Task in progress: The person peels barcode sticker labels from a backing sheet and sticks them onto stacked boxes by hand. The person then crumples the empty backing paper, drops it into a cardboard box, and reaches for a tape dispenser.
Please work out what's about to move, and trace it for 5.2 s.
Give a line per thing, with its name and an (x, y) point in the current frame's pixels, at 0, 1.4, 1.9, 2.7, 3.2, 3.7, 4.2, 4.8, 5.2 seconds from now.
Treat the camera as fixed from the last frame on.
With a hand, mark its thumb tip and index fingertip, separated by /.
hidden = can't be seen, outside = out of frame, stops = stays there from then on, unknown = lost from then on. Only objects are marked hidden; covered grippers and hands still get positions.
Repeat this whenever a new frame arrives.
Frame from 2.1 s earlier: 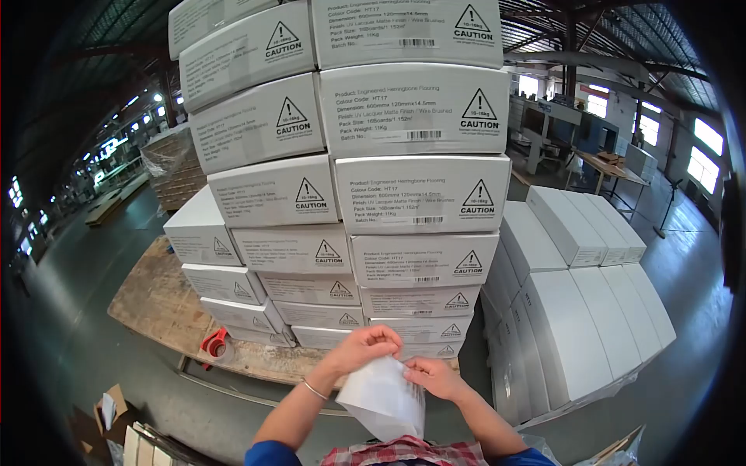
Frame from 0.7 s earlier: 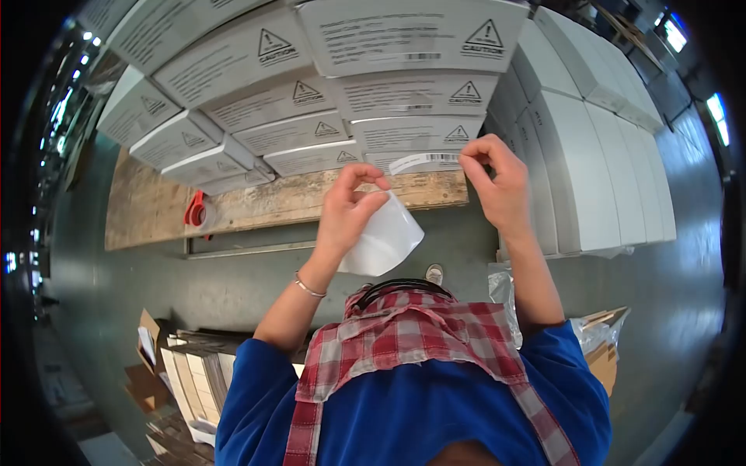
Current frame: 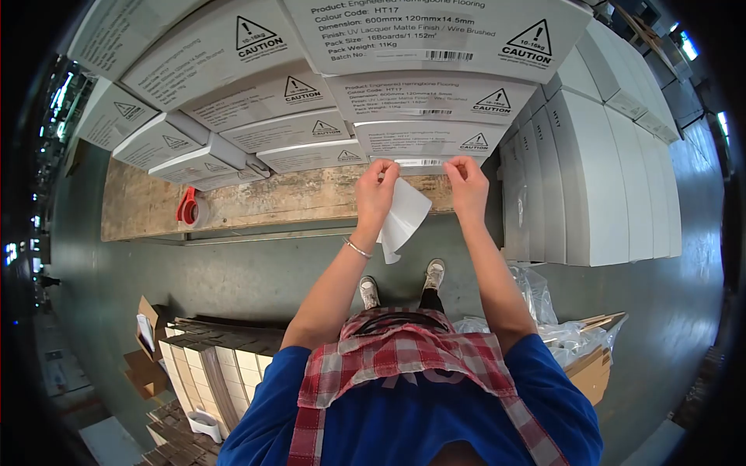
white label backing sheet: (402, 217) (388, 225) (338, 276) (388, 341) (400, 339) (389, 294) (399, 253) (409, 243) (412, 242)
barcode sticker label: hidden hidden hidden hidden (423, 341) (436, 235) (422, 197) (419, 174) (422, 171)
left hand: (395, 166)/(395, 170) (399, 171)/(403, 177) (332, 258)/(336, 240) (407, 309)/(415, 301) (403, 304)/(414, 296) (400, 252)/(395, 246) (400, 197)/(398, 200) (400, 176)/(397, 178) (401, 174)/(397, 178)
right hand: (446, 166)/(450, 164) (426, 177)/(417, 170) (361, 239)/(358, 234) (422, 316)/(410, 301) (443, 315)/(445, 308) (470, 228)/(473, 227) (443, 198)/(446, 196) (438, 175)/(442, 176) (436, 174)/(443, 174)

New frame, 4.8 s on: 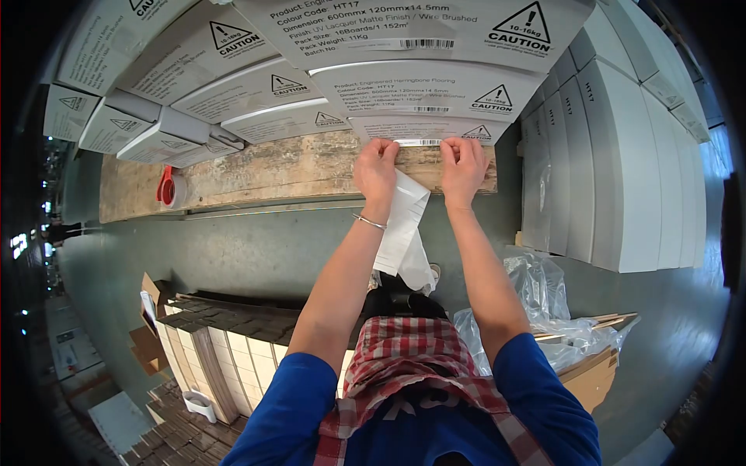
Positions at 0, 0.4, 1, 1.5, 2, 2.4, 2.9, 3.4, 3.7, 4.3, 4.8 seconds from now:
white label backing sheet: (403, 231) (408, 229) (384, 221) (278, 341) (155, 406) (66, 324) hidden hidden hidden hidden hidden
left hand: (394, 144)/(391, 147) (395, 142)/(390, 147) (385, 150)/(383, 149) (227, 281)/(239, 265) (132, 372)/(144, 361) (35, 278)/(38, 264) unknown
right hand: (444, 144)/(449, 146) (442, 143)/(450, 144) (464, 150)/(464, 144) (323, 303)/(315, 298) (144, 392)/(120, 383) unknown

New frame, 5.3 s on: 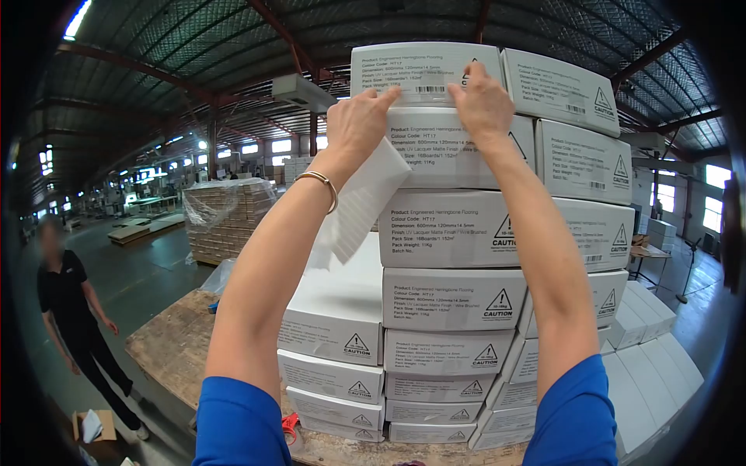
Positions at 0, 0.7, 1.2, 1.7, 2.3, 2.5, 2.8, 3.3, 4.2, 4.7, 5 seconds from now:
white label backing sheet: (367, 198) (341, 271) (325, 410) (321, 440) (321, 453) (352, 439) (356, 433) (346, 431) (351, 367) (383, 323) (385, 287)
barcode sticker label: hidden hidden hidden hidden hidden hidden hidden hidden (447, 282) (446, 238) (454, 173)
left hand: (379, 111)/(392, 86) (405, 184)/(420, 177) (328, 346)/(353, 345) (347, 422)/(352, 408) (358, 425)/(367, 414) (366, 415)/(372, 408) (385, 412)/(387, 410) (394, 399)/(400, 402) (383, 308)/(379, 299) (406, 240)/(398, 238) (422, 176)/(412, 180)
right hand: (455, 91)/(465, 74) (468, 179)/(444, 161) (368, 383)/(366, 369) (386, 410)/(397, 407) (386, 429)/(391, 421) (397, 427)/(399, 417) (410, 421)/(411, 408) (409, 411)/(400, 393) (489, 282)/(490, 277) (489, 241)/(490, 233) (485, 173)/(493, 158)

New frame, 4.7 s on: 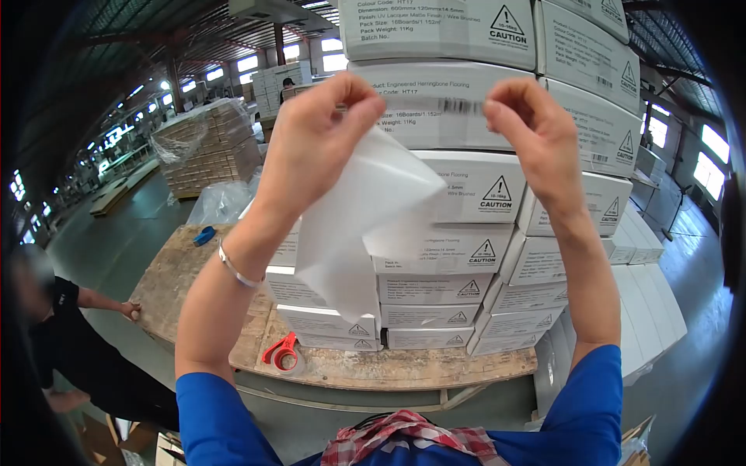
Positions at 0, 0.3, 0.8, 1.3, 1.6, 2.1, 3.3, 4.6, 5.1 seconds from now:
white label backing sheet: (361, 216) (362, 174) (380, 162) (366, 174) (334, 191) (358, 316) (350, 291) (368, 224) (369, 218)
barcode sticker label: (434, 105) (437, 39) stops
barcode sticker label: hidden hidden hidden hidden hidden hidden (444, 204) (432, 130) (433, 130)
left hand: (382, 107)/(372, 108) (398, 41)/(385, 47) (399, 38)/(381, 43) (378, 53)/(383, 37) (382, 100)/(401, 78) (385, 266)/(390, 248) (388, 227)/(379, 219) (398, 127)/(384, 128) (397, 124)/(385, 122)
right hand: (489, 110)/(490, 101) (477, 41)/(485, 27) (473, 35)/(483, 21) (497, 42)/(502, 21) (500, 82)/(498, 58) (414, 295)/(406, 283) (494, 192)/(498, 188) (471, 129)/(478, 134) (471, 130)/(479, 132)

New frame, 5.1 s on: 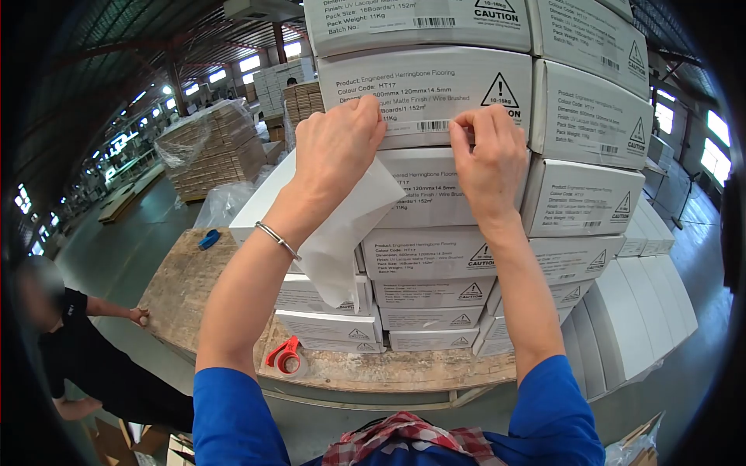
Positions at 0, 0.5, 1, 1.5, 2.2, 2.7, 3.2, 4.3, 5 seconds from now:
white label backing sheet: (350, 227) (325, 237) (346, 326) (333, 357) (347, 352) (373, 339) (373, 325) (399, 285) (387, 291)
barcode sticker label: hidden hidden hidden hidden hidden (432, 294) (438, 256) (424, 214) (429, 214)
left hand: (376, 123)/(363, 121) (367, 160)/(366, 159) (369, 283)/(371, 265) (375, 301)/(392, 300) (395, 301)/(401, 305) (372, 264)/(376, 260) (383, 279)/(378, 267) (393, 218)/(385, 225) (397, 224)/(394, 225)
right hand: (460, 123)/(468, 125) (481, 136)/(475, 125) (413, 271)/(412, 263) (407, 309)/(398, 282) (416, 319)/(409, 299) (468, 282)/(474, 272) (482, 254)/(487, 250) (458, 215)/(466, 199) (469, 218)/(474, 205)

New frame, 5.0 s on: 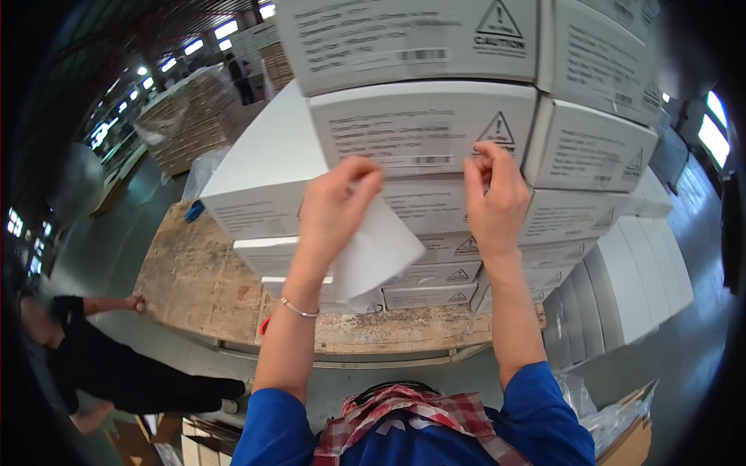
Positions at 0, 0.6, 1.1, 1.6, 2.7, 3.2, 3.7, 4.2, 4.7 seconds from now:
white label backing sheet: (373, 254) (334, 345) (341, 357) (351, 359) (382, 294) (392, 278) (389, 277) (386, 338) (379, 369)
barcode sticker label: hidden hidden hidden (401, 340) (418, 230) (419, 227) stops
left hand: (380, 174)/(377, 175) (355, 293)/(368, 285) (365, 327)/(370, 324) (370, 319)/(377, 319) (390, 237)/(382, 240) (390, 228)/(382, 233) (385, 231)/(376, 237) (400, 287)/(404, 283) (389, 339)/(393, 333)
right hand: (466, 165)/(472, 150) (396, 316)/(390, 303) (391, 327)/(386, 308) (423, 332)/(425, 327) (450, 229)/(454, 227) (448, 227)/(453, 227) (462, 226)/(467, 226) (438, 267)/(435, 259) (416, 336)/(416, 325)

